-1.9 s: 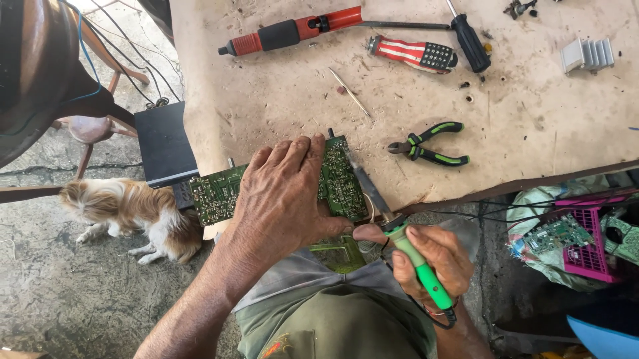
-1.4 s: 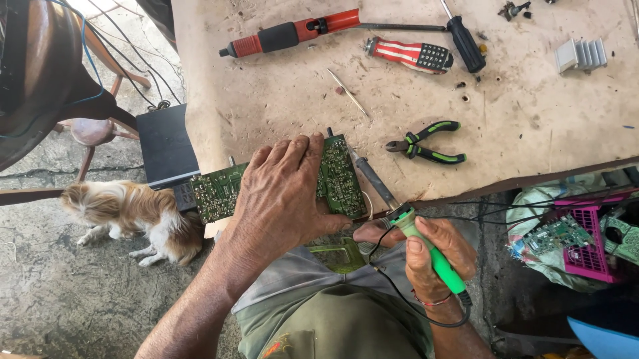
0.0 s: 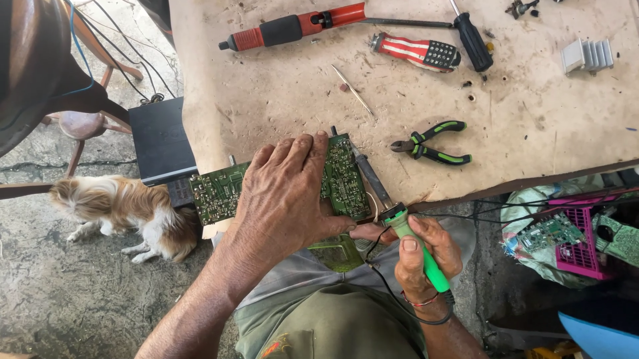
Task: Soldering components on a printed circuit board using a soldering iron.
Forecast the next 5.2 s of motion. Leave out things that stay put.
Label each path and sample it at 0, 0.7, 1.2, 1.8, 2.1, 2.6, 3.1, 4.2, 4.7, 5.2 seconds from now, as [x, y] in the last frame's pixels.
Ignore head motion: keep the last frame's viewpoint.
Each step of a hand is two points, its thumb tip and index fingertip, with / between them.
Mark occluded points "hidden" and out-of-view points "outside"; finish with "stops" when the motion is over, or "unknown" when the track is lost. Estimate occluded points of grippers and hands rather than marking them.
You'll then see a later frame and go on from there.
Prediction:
left hand: [354, 231]/[323, 135] [356, 231]/[322, 134] [354, 231]/[324, 135] [353, 230]/[323, 137] [353, 231]/[323, 137] [353, 232]/[323, 135] [355, 231]/[322, 122] stops
right hand: [407, 236]/[397, 231] [409, 243]/[409, 225] [414, 239]/[415, 219] [411, 240]/[418, 219] [410, 243]/[417, 218] [412, 243]/[417, 220] [397, 242]/[373, 236] [398, 241]/[364, 235] [407, 246]/[394, 235] [419, 254]/[422, 228]

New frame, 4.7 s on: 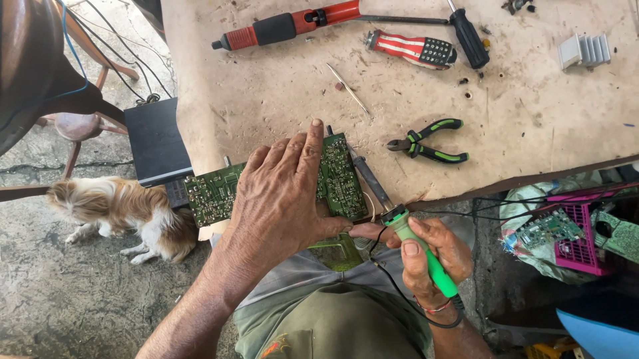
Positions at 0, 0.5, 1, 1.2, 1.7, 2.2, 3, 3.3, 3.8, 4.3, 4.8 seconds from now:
green-handled soldering iron: [397, 219] [404, 224] [390, 223] [388, 225] [376, 228] [372, 227] [382, 230] [380, 227] [374, 227] [373, 224] [374, 216]
right hand: [406, 245]/[392, 235] [417, 253]/[420, 227] [392, 253]/[403, 231] [387, 256]/[400, 235] [374, 258]/[384, 238] [369, 254]/[377, 236] [380, 261]/[392, 241] [377, 261]/[390, 239] [372, 253]/[379, 235] [370, 252]/[378, 232] [374, 243]/[380, 226]

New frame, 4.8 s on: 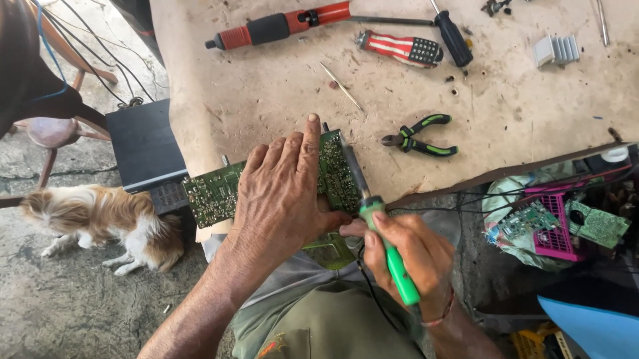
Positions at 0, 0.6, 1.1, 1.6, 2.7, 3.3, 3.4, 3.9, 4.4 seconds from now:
green-handled soldering iron: [372, 209] [397, 211] [406, 204] [406, 200] [412, 199] [412, 196] [415, 195] [410, 195] [410, 194]
right hand: [374, 235]/[378, 219] [404, 239]/[425, 220] [413, 234]/[414, 213] [422, 233]/[419, 210] [420, 232]/[417, 211] [425, 231]/[420, 207] [426, 229]/[421, 207] [421, 232]/[420, 207] [421, 230]/[419, 205]

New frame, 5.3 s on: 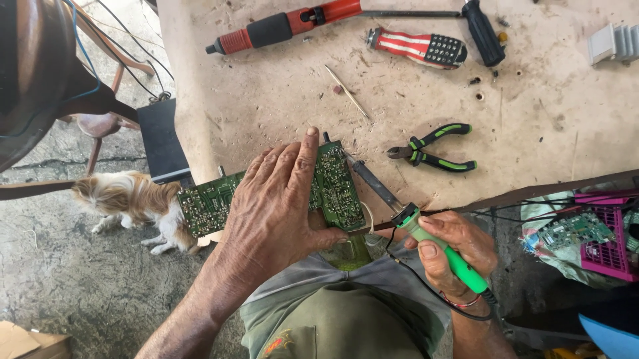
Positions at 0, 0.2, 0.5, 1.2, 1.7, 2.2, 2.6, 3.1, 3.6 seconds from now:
green printed circuit board: [274, 199] [268, 204] [260, 196] [269, 212] [266, 221] [283, 192] [282, 189] [268, 205] [266, 209]
green-handled soldering iron: [408, 219] [431, 240] [447, 250] outside outside [638, 98] [628, 108] stops
left hand: [347, 244]/[313, 132] [342, 240]/[320, 129] [332, 205]/[304, 102] [344, 208]/[315, 131] [347, 218]/[306, 125] [315, 166]/[297, 95] [315, 179]/[279, 106] [255, 243]/[212, 208] [264, 258]/[216, 215]
right hand: [427, 250]/[428, 222] [444, 264]/[443, 237] [456, 250]/[439, 246] [568, 220]/[590, 204] [612, 109]/outside [602, 135]/[606, 89] outside unknown

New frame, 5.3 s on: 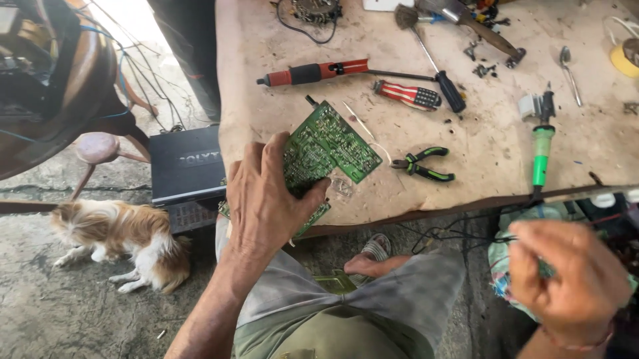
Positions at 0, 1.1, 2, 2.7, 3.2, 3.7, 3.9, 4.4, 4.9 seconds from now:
green printed circuit board: [297, 172] [320, 179] [326, 164] [307, 154] stops
green-handled soldering iron: [543, 132] [541, 131] [560, 143] [448, 287] [417, 264] [412, 261] [413, 258] [418, 260] [421, 264]
left hand: [327, 182]/[286, 137] [354, 211]/[350, 145] [354, 213]/[334, 173] [326, 219]/[307, 184] [324, 220]/[303, 187] stops
right hand: [527, 244]/[526, 234] [556, 182]/[524, 156] [553, 173]/[552, 166] [465, 303]/[449, 303] [431, 299]/[438, 272] [429, 296]/[432, 269] [432, 286]/[433, 264] [442, 286]/[438, 260] [447, 292]/[439, 265]

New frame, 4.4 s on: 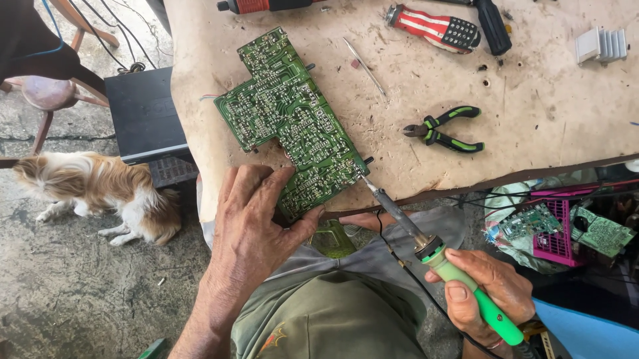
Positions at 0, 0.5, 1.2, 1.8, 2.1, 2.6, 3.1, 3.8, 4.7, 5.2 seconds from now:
green-handled soldering iron: [432, 252] [433, 250] [437, 245] [423, 255] [422, 254] [431, 248] [426, 257] [415, 257] [417, 258] [431, 265]
right hand: [456, 280]/[454, 247] [459, 280]/[452, 247] [467, 273]/[463, 239] [431, 291]/[437, 263] [431, 291]/[436, 263] [455, 263]/[433, 266] [445, 298]/[441, 259] [425, 296]/[437, 270] [428, 293]/[442, 267] [435, 294]/[447, 269]

